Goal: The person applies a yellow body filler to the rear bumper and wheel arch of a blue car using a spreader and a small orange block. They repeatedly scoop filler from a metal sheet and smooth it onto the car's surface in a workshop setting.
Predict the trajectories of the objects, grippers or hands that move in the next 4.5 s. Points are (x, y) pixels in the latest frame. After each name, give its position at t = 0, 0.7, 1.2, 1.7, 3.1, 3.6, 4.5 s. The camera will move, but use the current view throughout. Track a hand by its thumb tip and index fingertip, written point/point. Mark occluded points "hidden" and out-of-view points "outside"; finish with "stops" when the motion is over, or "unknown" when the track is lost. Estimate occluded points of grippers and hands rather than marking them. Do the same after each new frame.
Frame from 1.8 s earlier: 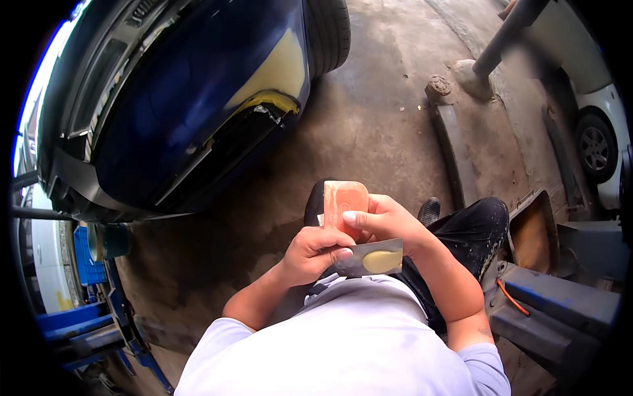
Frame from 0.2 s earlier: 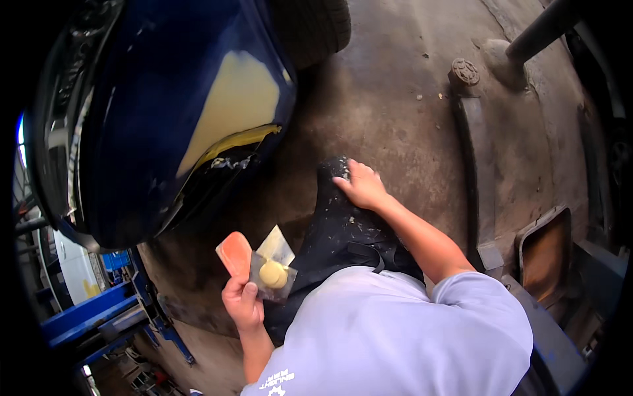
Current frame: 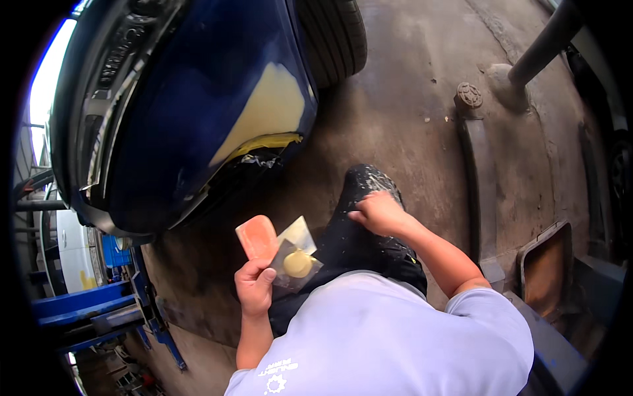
orange plastic spreader: (257, 239) (403, 230) (396, 273) (307, 263) (330, 239) (320, 111) (305, 130)
metal sheets with yellow filler: (293, 264) (304, 247) (303, 238) (282, 238) (257, 242) (256, 252) (262, 248)
left hand: (272, 270)/(273, 264) (282, 248)/(286, 243) (280, 246)/(290, 233) (263, 258)/(267, 242) (239, 263)/(238, 246) (241, 266)/(243, 254) (246, 261)/(247, 249)
right hand: (347, 209)/(361, 210) (395, 232)/(392, 220) (384, 286)/(385, 279) (306, 273)/(310, 272) (333, 246)/(328, 242) (313, 114)/(310, 106) (299, 134)/(294, 130)

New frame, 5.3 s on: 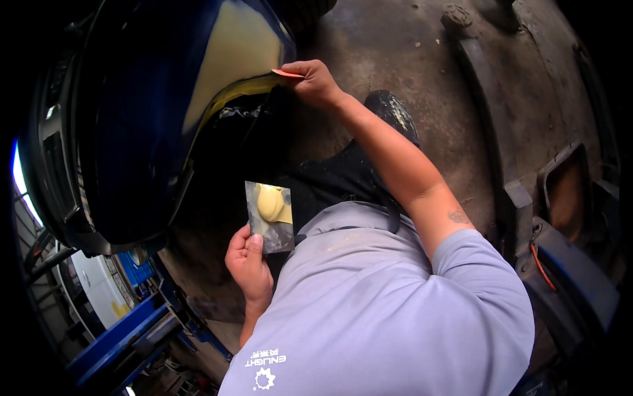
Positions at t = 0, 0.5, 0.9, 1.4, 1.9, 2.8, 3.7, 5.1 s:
orange plastic spreader: (288, 74) (291, 31) (286, 74) (289, 27) (280, 81) (284, 52) (280, 191) (275, 69)
metal sheets with yellow filler: (269, 216) (269, 218) (272, 216) (269, 219) (271, 217) (270, 217) (255, 194) (257, 215)
left hand: (256, 236)/(256, 222) (257, 238)/(256, 225) (258, 236)/(258, 223) (257, 238)/(257, 226) (257, 236)/(256, 223) (257, 238)/(256, 225) (247, 223)/(243, 208) (246, 234)/(246, 222)
right hand: (280, 79)/(274, 75) (282, 40)/(276, 34) (277, 81)/(271, 74) (279, 37)/(274, 33) (272, 85)/(265, 79) (276, 63)/(268, 55) (290, 204)/(279, 202) (268, 76)/(260, 68)

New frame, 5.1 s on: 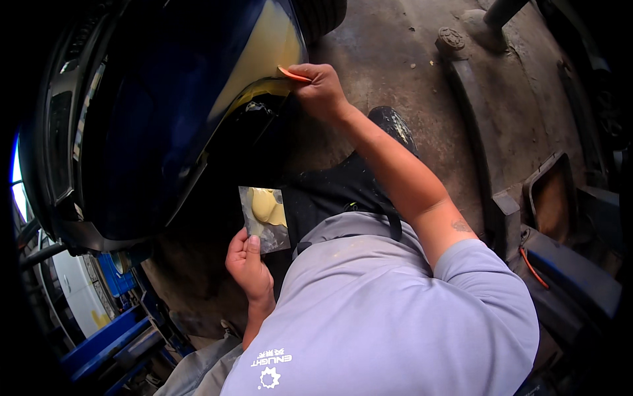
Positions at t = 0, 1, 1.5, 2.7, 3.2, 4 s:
orange plastic spreader: (294, 75) (295, 49) (288, 73) (272, 87) (304, 12) (290, 33)
right hand: (286, 81)/(279, 73) (286, 56)/(279, 47) (289, 69)/(284, 70) (281, 81)/(277, 82) (297, 20)/(291, 14) (281, 43)/(273, 37)

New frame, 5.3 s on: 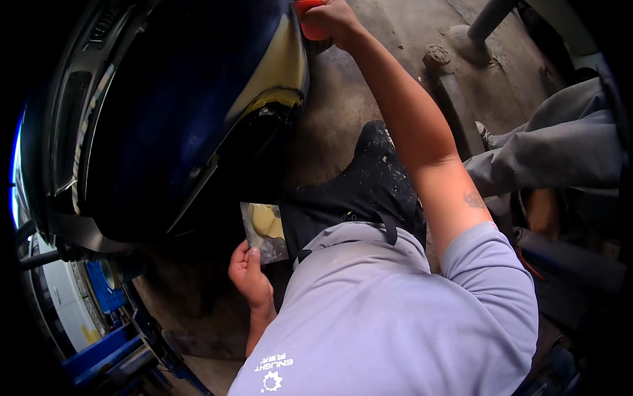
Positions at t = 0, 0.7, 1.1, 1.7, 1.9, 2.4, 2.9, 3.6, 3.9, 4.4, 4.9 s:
orange plastic spreader: (312, 18) (266, 93) (292, 155) (275, 228) (289, 210) (305, 19) (296, 34) (238, 123) (233, 134) (238, 105) (300, 20)
metal sheets with yellow filler: (264, 232) (259, 230) (245, 232) (248, 227) (227, 243) (257, 247) (255, 244) (249, 239) (242, 246) (252, 245) (254, 245)
left hand: (253, 250)/(252, 241) (249, 247)/(246, 238) (239, 257)/(235, 244) (246, 258)/(238, 246) (228, 270)/(219, 259) (250, 268)/(245, 256) (247, 263)/(243, 253) (242, 259)/(239, 250) (236, 264)/(232, 255) (245, 264)/(241, 255) (246, 261)/(242, 251)
right hand: (298, 19)/(292, 16) (267, 100)/(263, 99) (291, 163)/(280, 156) (282, 241)/(274, 237) (293, 210)/(286, 204) (297, 22)/(290, 17) (285, 34)/(283, 34) (236, 123)/(243, 128) (240, 134)/(236, 131) (250, 113)/(243, 109) (297, 29)/(287, 23)

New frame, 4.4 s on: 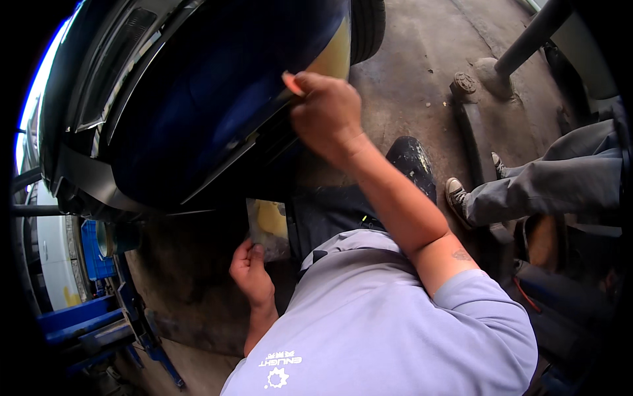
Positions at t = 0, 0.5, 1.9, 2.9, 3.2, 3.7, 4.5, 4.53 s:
orange plastic spreader: (293, 85) (361, 24) (365, 26) (354, 185) (383, 184) (427, 199) (447, 240) (440, 243)
metal sheets with yellow filler: (268, 229) (270, 229) (288, 227) (308, 210) (331, 209) (361, 189) (350, 190) (344, 189)
left hand: (257, 247)/(254, 237) (259, 244)/(257, 233) (275, 244)/(273, 234) (284, 226)/(288, 214) (307, 219)/(313, 211) (340, 186)/(351, 187) (332, 191)/(337, 190) (327, 192)/(332, 191)
right hand: (303, 95)/(296, 90) (356, 31)/(348, 24) (348, 24)/(341, 26) (347, 209)/(328, 194) (368, 208)/(359, 207) (431, 196)/(411, 161) (441, 248)/(440, 249) (438, 249)/(435, 250)

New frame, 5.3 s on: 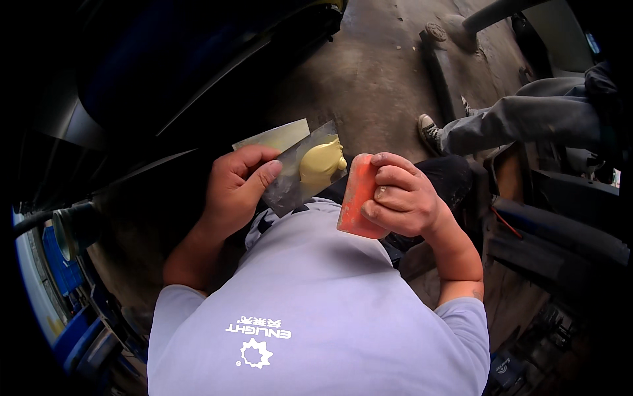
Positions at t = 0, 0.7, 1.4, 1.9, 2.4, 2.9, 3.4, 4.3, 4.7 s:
orange plastic spreader: (362, 196) (395, 145) (370, 164) (425, 173) (413, 162) (346, 180) (391, 104) outside (343, 1)
metal sheets with yellow filler: (304, 167) (292, 160) (289, 149) (295, 157) (299, 148) (298, 156) (280, 156) (280, 166) (279, 165)
left hand: (278, 166)/(285, 160) (265, 162)/(271, 153) (260, 151)/(264, 143) (266, 154)/(272, 148) (268, 151)/(273, 140) (271, 160)/(273, 151) (255, 159)/(257, 151) (259, 169)/(261, 163) (258, 169)/(261, 163)
right hand: (372, 208)/(374, 205) (393, 152)/(382, 144) (364, 180)/(386, 126) (432, 181)/(425, 168) (395, 184)/(404, 169) (357, 190)/(356, 181) (375, 124)/(379, 107) outside (330, 1)/outside

